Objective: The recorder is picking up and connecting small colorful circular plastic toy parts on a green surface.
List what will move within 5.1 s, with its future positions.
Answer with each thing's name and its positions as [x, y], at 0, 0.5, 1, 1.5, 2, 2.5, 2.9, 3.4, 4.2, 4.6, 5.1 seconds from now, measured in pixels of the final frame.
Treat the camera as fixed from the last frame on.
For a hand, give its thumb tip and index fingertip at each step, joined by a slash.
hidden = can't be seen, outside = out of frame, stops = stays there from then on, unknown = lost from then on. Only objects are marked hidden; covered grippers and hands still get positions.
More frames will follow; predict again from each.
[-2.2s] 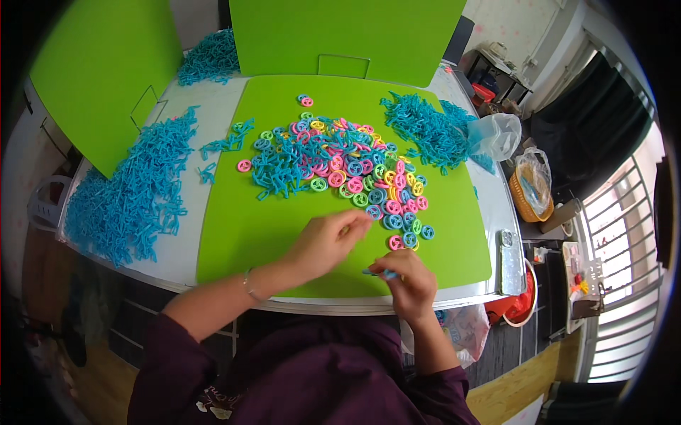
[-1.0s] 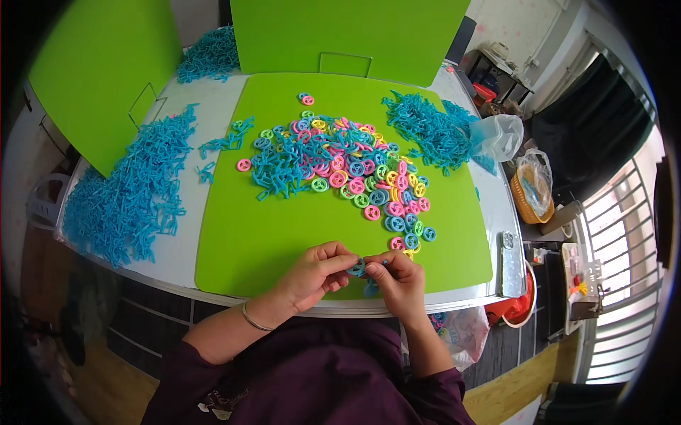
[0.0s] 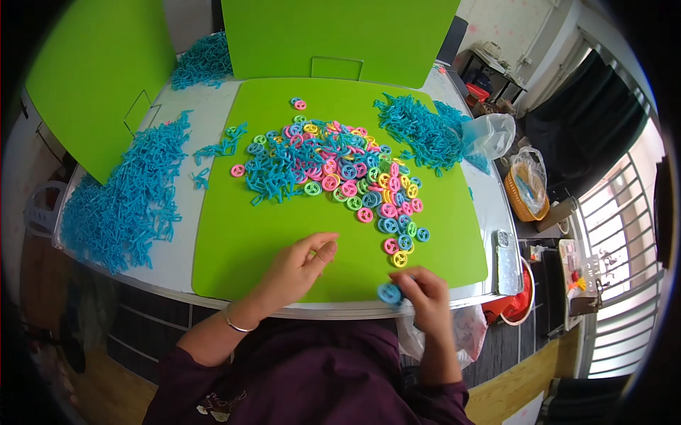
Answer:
teal toy bike frame: hidden hidden hidden [375, 243] [378, 229] [357, 210] [353, 209] [345, 218] [337, 220] [365, 232] [378, 225]
pink toy wheel: [365, 215] [365, 215] [365, 215] [365, 215] [352, 212] [327, 205] [338, 209] [337, 210] [337, 211] [361, 244] [378, 241]
left hand: [336, 253]/[334, 240] [290, 203]/[291, 173] [343, 261]/[370, 217] [355, 226]/[361, 204] [348, 212]/[349, 210] [320, 202]/[329, 200] [331, 209]/[338, 204] [327, 209]/[333, 203] [326, 206]/[336, 201] [332, 201]/[338, 199] [333, 181]/[326, 177]
right hand: [402, 281]/[393, 278] [460, 323]/[470, 296] [350, 258]/[359, 224] [379, 249]/[384, 244] [385, 229]/[387, 223] [364, 198]/[356, 197] [356, 207]/[349, 213] [344, 222]/[342, 212] [346, 230]/[349, 201] [365, 227]/[360, 219] [382, 202]/[373, 205]

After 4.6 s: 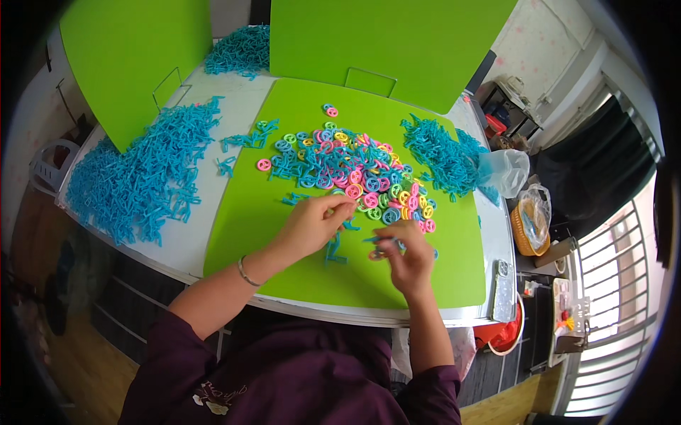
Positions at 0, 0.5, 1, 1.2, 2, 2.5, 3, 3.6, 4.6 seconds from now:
pink toy wheel: [378, 254] [392, 253] [375, 260] [370, 258] [377, 258] [382, 262] [383, 259] hidden hidden
pink toy wheel: hidden [357, 178] [361, 229] [359, 232] [365, 229] [370, 229] [373, 226] hidden hidden
teal toy bike frame: hidden hidden hidden hidden hidden hidden hidden [342, 237] [390, 246]
yellow toy wheel: hidden hidden [349, 201] [349, 201] [349, 201] [349, 201] [349, 201] [349, 201] [375, 236]
left hand: [354, 209]/[359, 209] [356, 191]/[351, 186] [359, 221]/[362, 226] [358, 222]/[358, 229] [364, 234]/[357, 231] [364, 228]/[361, 232] [364, 223]/[365, 221] [348, 257]/[341, 236] [368, 235]/[368, 233]
right hand: [383, 238]/[380, 231] [401, 218]/[392, 220] [372, 231]/[373, 230] [368, 231]/[371, 232] [377, 222]/[380, 229] [379, 222]/[381, 233] [389, 219]/[383, 230] [455, 350]/[468, 326] [390, 251]/[388, 239]

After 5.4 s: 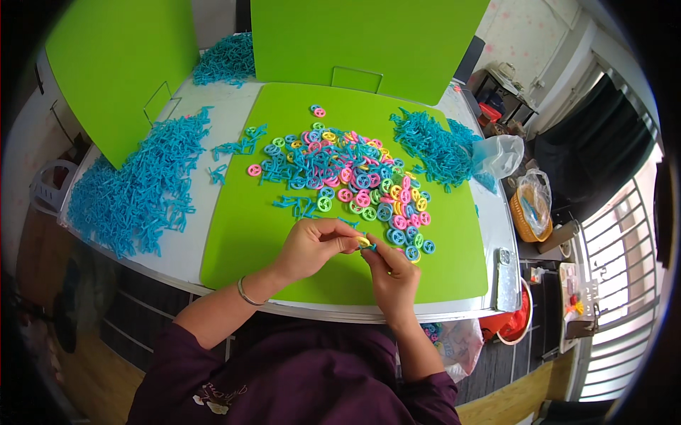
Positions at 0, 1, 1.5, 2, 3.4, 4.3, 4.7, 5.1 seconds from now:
teal toy bike frame: [371, 248] [412, 259] [371, 259] [372, 255] hidden hidden hidden hidden
yellow toy wheel: [363, 241] [408, 272] [369, 274] [369, 271] hidden hidden hidden hidden
yellow toy wheel: hidden [391, 195] [355, 248] [361, 248] hidden hidden hidden hidden
teal toy bike frame: hidden hidden [346, 224] [346, 224] [346, 224] [384, 233] [369, 215] [363, 223]
pink toy wheel: hidden hidden [364, 228] [364, 228] [371, 236] [355, 222] [356, 211] [355, 216]
left hand: [352, 240]/[357, 235] [389, 199]/[387, 191] [353, 236]/[353, 252] [354, 240]/[353, 254] [374, 255]/[381, 238] [356, 226]/[360, 222] [351, 210]/[357, 204] [349, 211]/[357, 207]
right hand: [370, 254]/[373, 238] [415, 252]/[409, 247] [370, 248]/[365, 243] [373, 243]/[369, 239] [395, 274]/[399, 258] [394, 222]/[379, 220] [371, 217]/[364, 215] [363, 231]/[366, 214]

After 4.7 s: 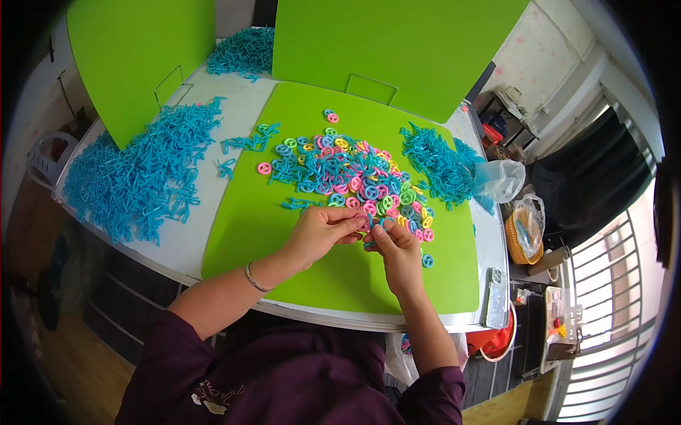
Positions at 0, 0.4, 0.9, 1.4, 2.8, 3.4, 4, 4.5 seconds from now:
teal toy bike frame: [376, 225] [369, 233] [366, 233] [366, 257] [375, 256] [371, 254] [379, 249] hidden
pink toy wheel: [363, 220] [361, 225] [359, 221] [368, 240] [376, 268] [370, 266] [376, 264] hidden
left hand: [358, 219]/[364, 213] [356, 220]/[364, 217] [360, 221]/[365, 214] [362, 224]/[370, 228] [361, 235]/[358, 241] [356, 233]/[351, 240] [351, 216]/[355, 232] [324, 228]/[319, 205]
right hand: [377, 228]/[370, 225] [367, 240]/[371, 224] [368, 242]/[376, 213] [372, 264]/[367, 248] [373, 240]/[376, 245] [370, 233]/[372, 240] [378, 228]/[377, 238] [441, 351]/[439, 330]

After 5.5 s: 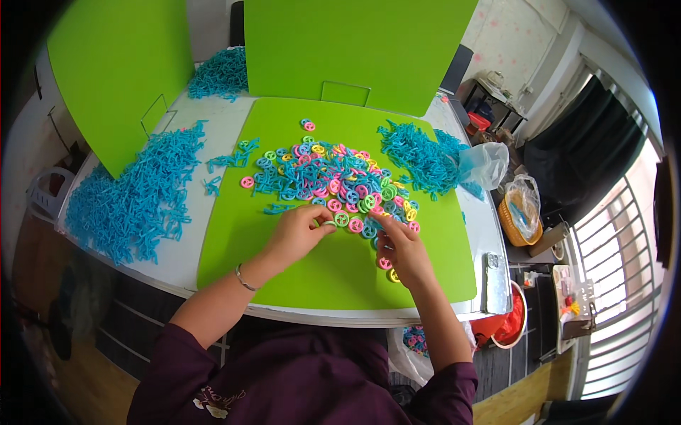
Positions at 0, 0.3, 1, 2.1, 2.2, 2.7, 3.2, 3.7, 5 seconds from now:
teal toy bike frame: [378, 238] [362, 217] [348, 229] [376, 238] [370, 240] [354, 248] [355, 246] [352, 249] [471, 320]
green toy wheel: [329, 224] [334, 218] [332, 222] [382, 256] [369, 254] [346, 255] [349, 254] [345, 258] [475, 330]
green toy wheel: [342, 219] hidden hidden [338, 221] [338, 222] [343, 240] [341, 240] [340, 240] [463, 315]
teal toy bike frame: hidden hidden hidden hidden hidden [279, 211] [279, 211] [279, 211] [334, 231]
left hand: [334, 230]/[328, 223] [334, 221]/[338, 217] [330, 218]/[336, 215] [339, 225]/[342, 211] [339, 228]/[340, 218] [339, 230]/[340, 235] [337, 230]/[336, 237] [337, 229]/[336, 235] [327, 235]/[321, 228]
right hand: [383, 223]/[374, 213] [366, 219]/[364, 208] [345, 238]/[346, 231] [377, 224]/[373, 224] [370, 228]/[367, 228] [355, 241]/[356, 238] [352, 237]/[354, 237] [353, 235]/[356, 237] [469, 302]/[463, 299]

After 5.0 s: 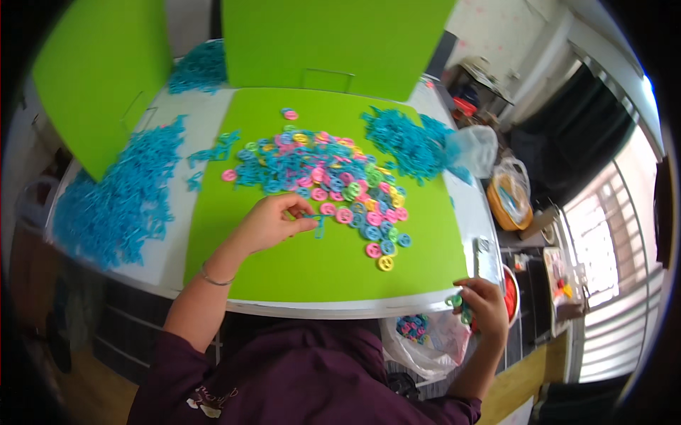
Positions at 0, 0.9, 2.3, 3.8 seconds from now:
teal toy bike frame: [317, 222] [330, 246] [333, 244] [353, 265]
pink toy wheel: [328, 208] [328, 208] [326, 233] [355, 284]
pink toy wheel: [344, 215] [344, 215] [344, 215] [333, 245]
left hand: [311, 226]/[304, 219] [326, 244]/[328, 231] [318, 231]/[322, 225] [330, 235]/[335, 239]
right hand: [460, 288]/[454, 285] [469, 306]/[476, 283] [333, 244]/[330, 236] [352, 254]/[348, 249]

